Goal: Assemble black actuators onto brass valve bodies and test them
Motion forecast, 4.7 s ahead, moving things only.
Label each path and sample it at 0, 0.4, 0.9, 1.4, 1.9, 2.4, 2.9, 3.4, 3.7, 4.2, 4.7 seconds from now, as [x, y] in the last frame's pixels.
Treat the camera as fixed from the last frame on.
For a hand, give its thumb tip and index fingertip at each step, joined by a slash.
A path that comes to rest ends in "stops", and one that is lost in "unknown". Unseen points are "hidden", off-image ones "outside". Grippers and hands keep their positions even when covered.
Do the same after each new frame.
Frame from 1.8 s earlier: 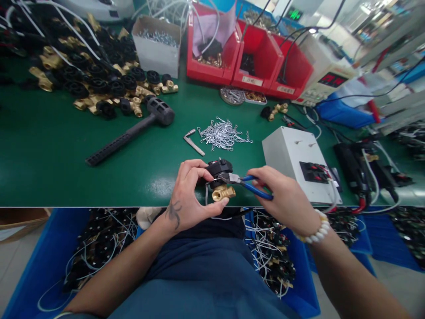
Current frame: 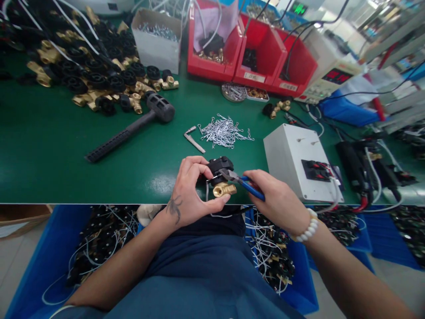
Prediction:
blue-handled cutting pliers: [244, 183] [247, 182] [315, 173] [279, 179] [243, 182] [307, 173] [257, 178] [247, 184] [240, 184] [262, 174] [245, 167]
right hand: [259, 179]/[253, 173] [261, 177]/[252, 172] [280, 172]/[277, 162] [269, 178]/[262, 167] [257, 180]/[248, 174] [275, 172]/[271, 162] [265, 176]/[257, 170] [257, 181]/[248, 177] [256, 181]/[245, 177] [262, 176]/[255, 171] [238, 178]/[247, 166]

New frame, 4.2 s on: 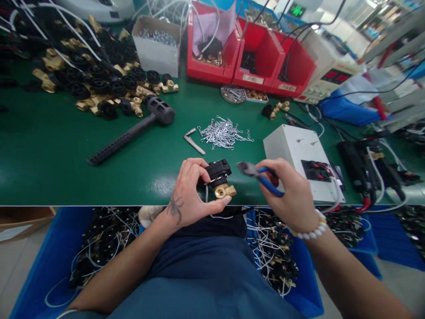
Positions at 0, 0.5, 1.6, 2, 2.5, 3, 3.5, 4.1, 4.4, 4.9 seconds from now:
black actuator with brass valve body: [219, 177] [218, 176] [235, 180] [235, 172] [223, 169] [226, 172] [227, 176] [228, 178] [226, 175] [220, 165]
blue-handled cutting pliers: [261, 175] [245, 167] [244, 173] stops
left hand: [223, 194]/[208, 184] [224, 194]/[208, 183] [231, 192]/[232, 192] [232, 180]/[229, 165] [218, 162]/[219, 163] [220, 166]/[219, 162] [231, 191]/[220, 165] [235, 196]/[222, 167] [223, 177]/[221, 162] [205, 154]/[219, 156]
right hand: [261, 176]/[253, 171] [238, 178]/[246, 167] [242, 184]/[236, 161] [243, 184]/[238, 157] [294, 135]/[292, 132] [299, 130]/[296, 129] [299, 129]/[295, 130] [300, 130]/[295, 129] [305, 125]/[297, 133] [307, 120]/[299, 138]

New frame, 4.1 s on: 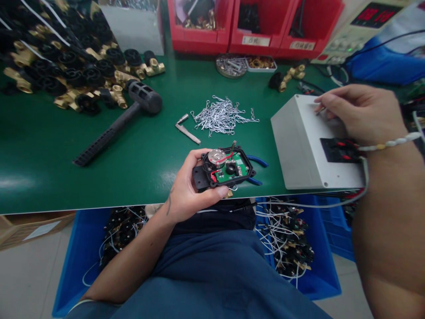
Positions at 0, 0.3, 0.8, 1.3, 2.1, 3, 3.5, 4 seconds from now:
black actuator with brass valve body: [224, 169] [222, 166] [215, 154] [215, 155] [214, 154] [215, 155] [213, 154] [206, 152]
left hand: [233, 191]/[217, 156] [216, 169]/[216, 151] [193, 143]/[214, 144] [192, 143]/[213, 141] [193, 145]/[210, 146] [193, 145]/[207, 140] [192, 146]/[203, 140] [184, 145]/[211, 146]
right hand: [320, 100]/[313, 100] [327, 92]/[315, 105] [331, 83]/[318, 110] [331, 83]/[318, 110] [340, 83]/[316, 109] [331, 92]/[314, 106] stops

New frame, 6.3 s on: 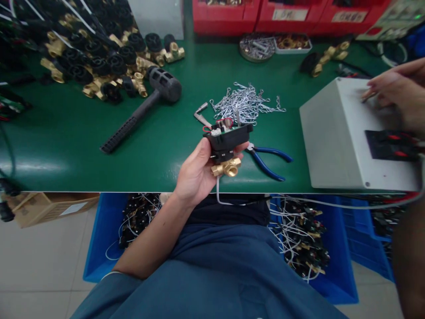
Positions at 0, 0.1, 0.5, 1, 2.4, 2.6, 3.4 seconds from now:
black actuator with brass valve body: [227, 145] [232, 147] [236, 153] [242, 149] [241, 151] [223, 156] [185, 154]
left hand: [209, 132]/[231, 131] [214, 132]/[229, 132] [232, 147]/[230, 136] [227, 138]/[234, 131] [228, 137]/[234, 133] [229, 155]/[210, 130] [187, 173]/[167, 152]

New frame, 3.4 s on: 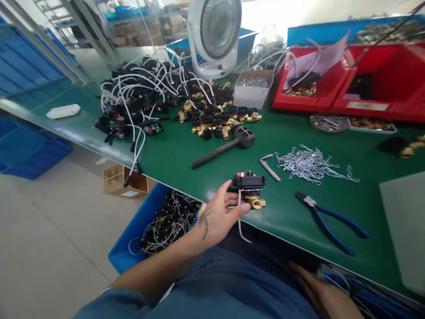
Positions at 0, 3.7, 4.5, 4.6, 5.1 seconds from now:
black actuator with white cable: hidden [274, 134] [317, 189] [314, 185] [283, 186]
test lead with black connector: hidden hidden outside outside [387, 277]
left hand: [251, 203]/[231, 180] outside [316, 226]/[315, 212] [310, 226]/[301, 217] [307, 270]/[294, 267]
right hand: [300, 276]/[285, 264] [300, 267]/[284, 261] [401, 305]/[402, 251] [418, 303]/[390, 285] [377, 271]/[362, 255]

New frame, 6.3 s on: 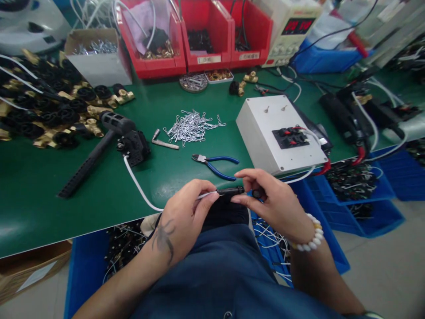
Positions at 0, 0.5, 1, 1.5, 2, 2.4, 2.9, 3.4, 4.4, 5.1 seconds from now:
black actuator with white cable: [135, 147] [135, 148] [135, 148] [136, 147] [138, 146] [138, 148] [133, 145] [137, 152] [201, 180] [199, 192]
test lead with black connector: [257, 193] [249, 190] [246, 191] [246, 192] [249, 192] [244, 196] [233, 200] [233, 200] hidden hidden
left hand: [215, 193]/[217, 194] [211, 197]/[216, 185] [205, 191]/[211, 194] [206, 191]/[209, 212] [208, 195]/[209, 203] [209, 196]/[208, 206] [195, 187]/[193, 194] [148, 153]/[125, 144] [197, 198]/[207, 192] [182, 203]/[178, 188]
right hand: [232, 194]/[234, 177] [245, 193]/[242, 186] [246, 195]/[239, 183] [246, 195]/[236, 185] [244, 195]/[240, 189] [242, 197]/[237, 194] [242, 192]/[237, 185] [268, 103]/[265, 107] [196, 209]/[200, 162] [200, 220]/[213, 167]

